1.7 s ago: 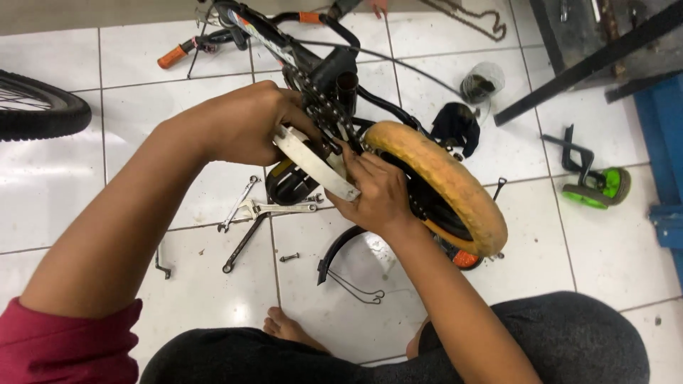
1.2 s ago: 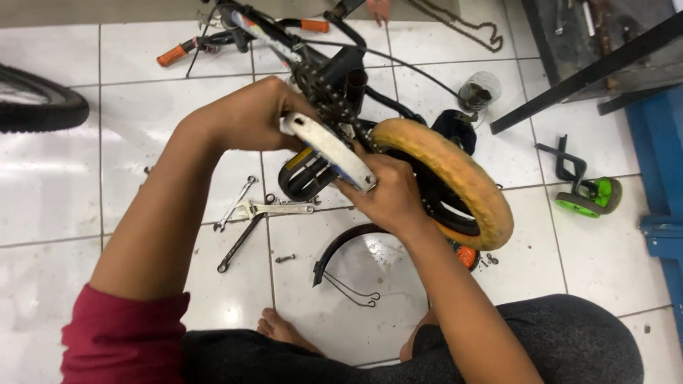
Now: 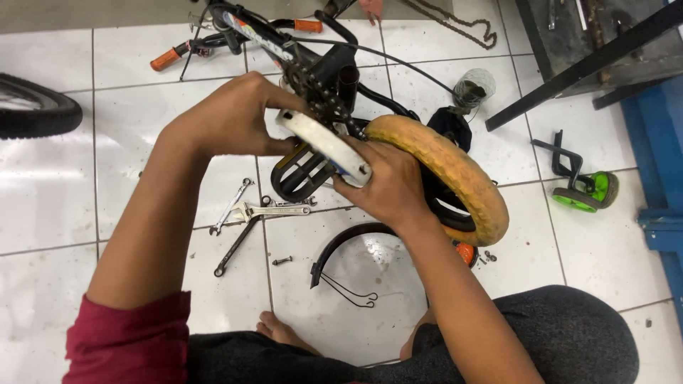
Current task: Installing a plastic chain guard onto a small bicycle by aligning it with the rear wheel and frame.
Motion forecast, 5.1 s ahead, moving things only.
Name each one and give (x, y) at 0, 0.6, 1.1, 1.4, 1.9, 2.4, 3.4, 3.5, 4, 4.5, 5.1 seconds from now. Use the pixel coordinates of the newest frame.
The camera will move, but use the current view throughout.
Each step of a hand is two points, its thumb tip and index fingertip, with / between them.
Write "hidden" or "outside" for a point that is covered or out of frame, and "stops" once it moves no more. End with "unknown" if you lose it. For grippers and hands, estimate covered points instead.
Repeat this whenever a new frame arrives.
white and blue plastic chain guard: (327, 147) (333, 141) (328, 151) (335, 156) (327, 135) (328, 137) (334, 132) (331, 135) (329, 118) (317, 134) (328, 140)
black pedal with yellow reflector: (300, 174) (300, 174) (300, 174) (300, 174) (300, 174) (300, 174) (300, 174) (300, 174) (289, 150) (217, 154) (217, 154)
left hand: (283, 150)/(304, 123) (290, 141)/(309, 125) (303, 135)/(293, 91) (307, 124)/(296, 81) (306, 118)/(290, 70) (306, 134)/(318, 96) (318, 127)/(292, 76) (321, 130)/(279, 73) (304, 170)/(307, 135) (238, 83)/(258, 112) (274, 99)/(255, 71)
right hand: (341, 179)/(344, 137) (344, 174)/(349, 142) (346, 158)/(367, 145) (351, 147)/(365, 141) (353, 146)/(369, 143) (351, 170)/(363, 168) (350, 154)/(371, 145) (346, 156)/(368, 149) (348, 150)/(372, 149) (328, 101)/(334, 94) (331, 110)/(342, 99)

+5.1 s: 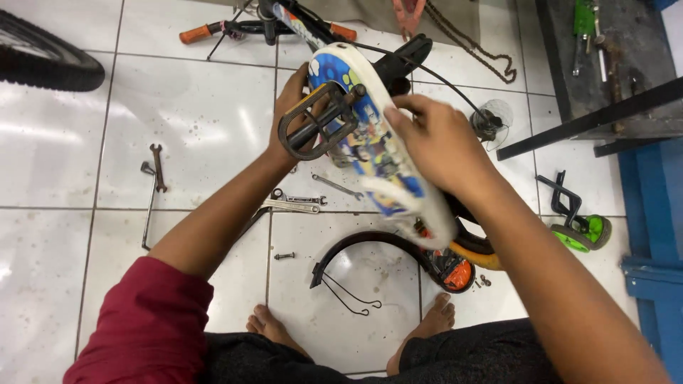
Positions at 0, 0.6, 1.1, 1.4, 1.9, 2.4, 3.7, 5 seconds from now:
white and blue plastic chain guard: (374, 144) (377, 143) (377, 145) (369, 144) (362, 142) (362, 134) (363, 145) (376, 156)
left hand: (327, 96)/(308, 66) (337, 91)/(322, 58) (339, 96)/(323, 65) (327, 96)/(317, 76) (322, 91)/(309, 68) (321, 89)/(328, 45) (326, 93)/(321, 53) (328, 103)/(334, 47)
right hand: (391, 115)/(396, 107) (394, 150)/(422, 144) (400, 151)/(425, 141) (387, 153)/(408, 150) (386, 155)/(403, 146) (382, 153)/(407, 152) (380, 157)/(405, 155) (387, 170)/(411, 155)

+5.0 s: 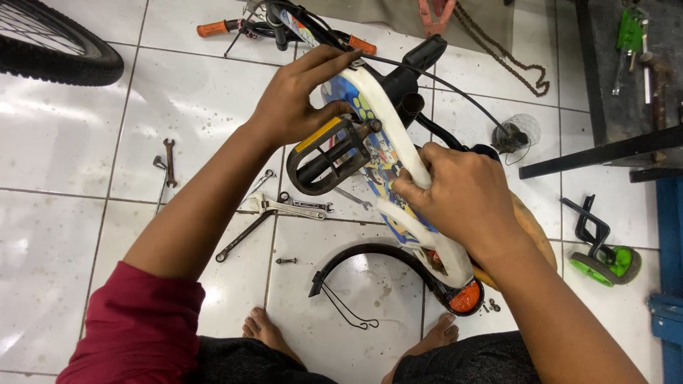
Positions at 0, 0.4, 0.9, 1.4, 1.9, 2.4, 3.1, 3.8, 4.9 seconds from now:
white and blue plastic chain guard: (393, 165) (391, 171) (392, 172) (383, 158) (381, 150) (391, 153) (396, 156) (395, 150) (400, 153)
left hand: (347, 108)/(358, 52) (348, 107)/(364, 46) (349, 107)/(371, 52) (342, 93)/(342, 53) (324, 80)/(325, 61) (322, 93)/(321, 76) (318, 97)/(315, 82) (344, 93)/(332, 65) (351, 93)/(341, 54)
right hand: (403, 182)/(429, 167) (404, 175)/(430, 166) (405, 171)/(427, 171) (467, 175)/(492, 166) (475, 214)/(513, 159) (470, 211)/(480, 149) (460, 215)/(479, 171) (452, 220)/(480, 178) (438, 236)/(474, 190)

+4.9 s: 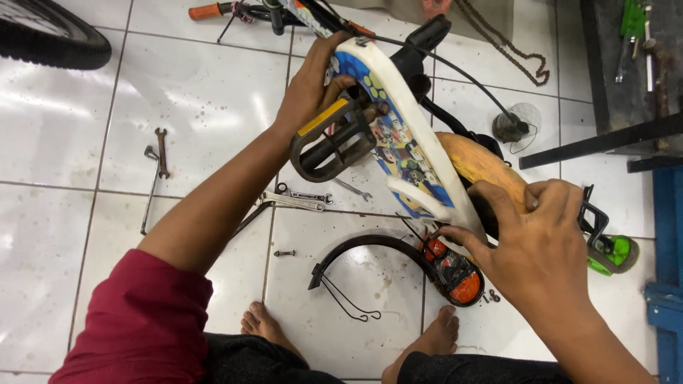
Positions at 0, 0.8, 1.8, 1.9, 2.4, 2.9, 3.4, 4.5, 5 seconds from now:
white and blue plastic chain guard: (406, 144) (413, 138) (408, 141) (405, 139) (414, 148) (409, 145) (396, 145) (365, 157) (397, 151)
left hand: (355, 79)/(345, 36) (369, 70)/(358, 27) (400, 191)/(384, 161) (398, 189)/(382, 162) (403, 185)/(389, 157) (402, 187)/(382, 159) (386, 188)/(378, 166) (353, 187)/(371, 165) (378, 184)/(386, 162)
right hand: (444, 230)/(482, 183) (428, 171)/(466, 128) (418, 167)/(455, 121) (419, 167)/(457, 120) (415, 170)/(463, 120) (463, 225)/(496, 197) (453, 223)/(482, 201) (477, 212)/(485, 214) (470, 215)/(485, 212)

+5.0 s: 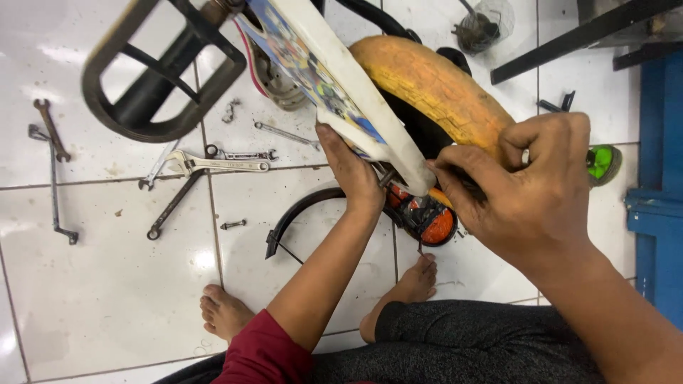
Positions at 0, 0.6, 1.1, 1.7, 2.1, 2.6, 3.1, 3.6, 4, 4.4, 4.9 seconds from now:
white and blue plastic chain guard: (336, 85) (326, 70) (309, 43) (326, 59) (303, 31) (319, 49) (316, 48) (309, 41) (301, 40) (300, 47) (296, 37)
left hand: (322, 135)/(334, 104) (362, 133)/(333, 109) (358, 131)/(334, 110) (273, 49)/outside (253, 3)/outside outside outside outside outside outside outside
right hand: (436, 158)/(455, 151) (397, 127)/(437, 95) (333, 85)/(392, 57) (343, 84)/(403, 56) (336, 74)/(380, 44) (330, 63)/(393, 53) (341, 74)/(388, 50) (339, 73)/(386, 53) (329, 73)/(385, 50) (331, 79)/(381, 49) (324, 75)/(381, 52)

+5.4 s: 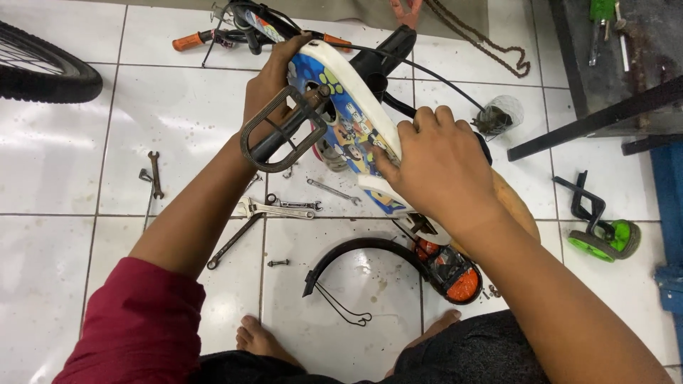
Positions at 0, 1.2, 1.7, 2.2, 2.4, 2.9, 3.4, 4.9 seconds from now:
white and blue plastic chain guard: (357, 128) (367, 142) (366, 137) (364, 137) (366, 140) (360, 130) (365, 135) (399, 164)
left hand: (329, 90)/(308, 39) (303, 93)/(287, 61) (292, 101)/(270, 66) (290, 122)/(264, 91) (330, 176)/(295, 132) (385, 197)/(336, 130) (391, 196)/(337, 128) (395, 188)/(343, 140)
right hand: (376, 147)/(413, 133) (439, 136)/(449, 133) (429, 194)/(425, 122) (423, 192)/(423, 128) (425, 191)/(423, 126) (419, 198)/(421, 122) (426, 202)/(418, 130) (426, 221)/(463, 209)

